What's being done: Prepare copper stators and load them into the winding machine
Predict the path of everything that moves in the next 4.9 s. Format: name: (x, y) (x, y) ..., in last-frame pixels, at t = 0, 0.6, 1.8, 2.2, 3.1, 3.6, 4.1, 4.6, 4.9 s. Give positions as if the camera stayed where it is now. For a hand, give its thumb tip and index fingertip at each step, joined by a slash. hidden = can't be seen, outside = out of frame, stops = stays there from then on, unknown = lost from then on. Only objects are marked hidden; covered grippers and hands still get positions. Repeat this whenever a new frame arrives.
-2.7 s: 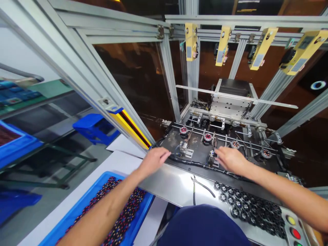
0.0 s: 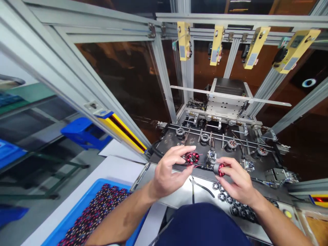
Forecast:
red-wound stator: (192, 159) (200, 192) (182, 192) (167, 182) (169, 180) stops
red-wound stator: (219, 169) (231, 186) (214, 190) (180, 191) (181, 183) stops
copper-wound stator: (232, 143) (232, 143) (232, 143) (232, 143) (232, 144) (231, 144) (242, 144) (265, 158) (269, 164)
left hand: (191, 165)/(185, 164) (204, 199)/(186, 196) (188, 197)/(171, 191) (172, 179)/(170, 176) (227, 146)/(233, 143) (228, 148)/(230, 145) (242, 149)/(242, 148) (249, 164)/(255, 154) (254, 173)/(253, 157)
right hand: (220, 175)/(218, 173) (228, 193)/(235, 180) (212, 198)/(214, 180) (176, 194)/(176, 186) (264, 153)/(263, 148) (258, 154)/(257, 149) stops

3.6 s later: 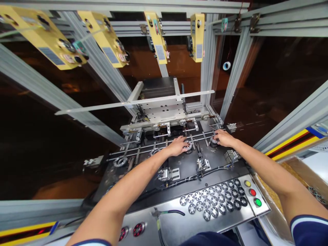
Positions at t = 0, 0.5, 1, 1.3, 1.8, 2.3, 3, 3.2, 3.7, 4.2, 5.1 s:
copper-wound stator: (188, 145) (187, 146) (174, 176) (171, 187) (171, 195) (129, 215) outside outside stops
copper-wound stator: (215, 139) (215, 139) (215, 137) (216, 137) (216, 136) (214, 133) (134, 238) stops
bare stator core: (192, 208) (192, 208) (192, 208) (192, 208) (192, 208) (192, 208) (192, 208) (192, 209) (192, 212) outside outside
left hand: (187, 150)/(188, 145) (190, 151)/(190, 150) (175, 184)/(159, 182) (175, 199)/(152, 191) (173, 202)/(153, 204) (135, 227)/(98, 224) outside outside outside/(134, 242) outside/(135, 228) outside
right hand: (214, 142)/(213, 137) (215, 142)/(213, 138) (215, 140)/(213, 136) (214, 140)/(213, 136) (214, 139)/(213, 136) (213, 136)/(212, 135) (141, 243)/(137, 245) (177, 223)/(175, 219) (191, 220)/(190, 213) outside outside

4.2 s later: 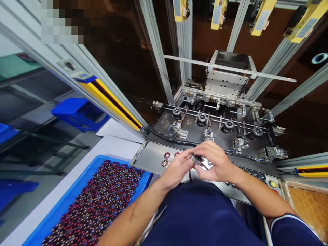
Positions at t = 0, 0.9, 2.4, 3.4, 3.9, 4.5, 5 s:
bare stator core: (198, 159) (190, 165) (176, 113) stops
bare stator core: hidden hidden hidden hidden (228, 181) (216, 182) (193, 170)
left hand: (192, 162)/(198, 152) (189, 172)/(190, 156) (165, 159)/(156, 152) (165, 159)/(155, 152) (185, 166)/(179, 153) (196, 176)/(195, 168) (189, 164)/(195, 158)
right hand: (197, 166)/(194, 158) (196, 165)/(189, 165) (173, 115)/(173, 112) (190, 108)/(179, 98) (232, 187)/(230, 183) (211, 186)/(213, 182) (192, 180)/(191, 165)

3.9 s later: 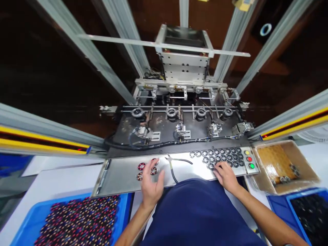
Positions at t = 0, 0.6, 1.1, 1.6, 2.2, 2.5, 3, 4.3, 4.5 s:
bare stator core: (211, 166) (202, 170) (167, 177) (166, 177) (170, 182) (170, 181) (171, 111) stops
left hand: (164, 171)/(152, 161) (178, 176)/(176, 168) (159, 175)/(169, 161) (166, 184)/(165, 172) (172, 190)/(174, 179) (174, 189)/(174, 173) (149, 168)/(144, 162) (155, 166)/(151, 162) (157, 168)/(155, 163)
right hand: (216, 170)/(213, 167) (198, 176)/(199, 172) (167, 190)/(160, 176) (169, 181)/(161, 176) (175, 183)/(169, 188) (175, 185)/(174, 192) (168, 114)/(165, 111) (181, 116)/(171, 115) (181, 117)/(172, 115)

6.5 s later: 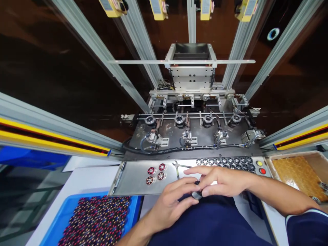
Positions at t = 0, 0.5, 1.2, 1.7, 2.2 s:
bare stator core: (197, 194) (208, 117) stops
bare stator core: hidden hidden (196, 163) (185, 159) (182, 162)
left hand: (195, 201)/(201, 191) (197, 169)/(199, 163) (198, 166)/(198, 164) (185, 163)/(184, 157) (180, 168)/(180, 159)
right hand: (202, 198)/(192, 204) (207, 118)/(208, 119) (206, 121)/(204, 119) (208, 120)/(205, 118) (211, 122)/(203, 119)

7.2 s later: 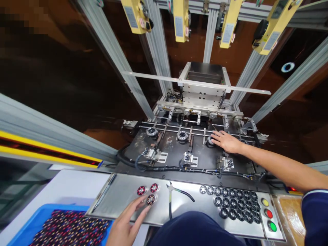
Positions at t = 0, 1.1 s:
left hand: (148, 210)/(148, 198) (152, 142)/(155, 131)
right hand: (222, 145)/(210, 141) (193, 141)/(181, 138)

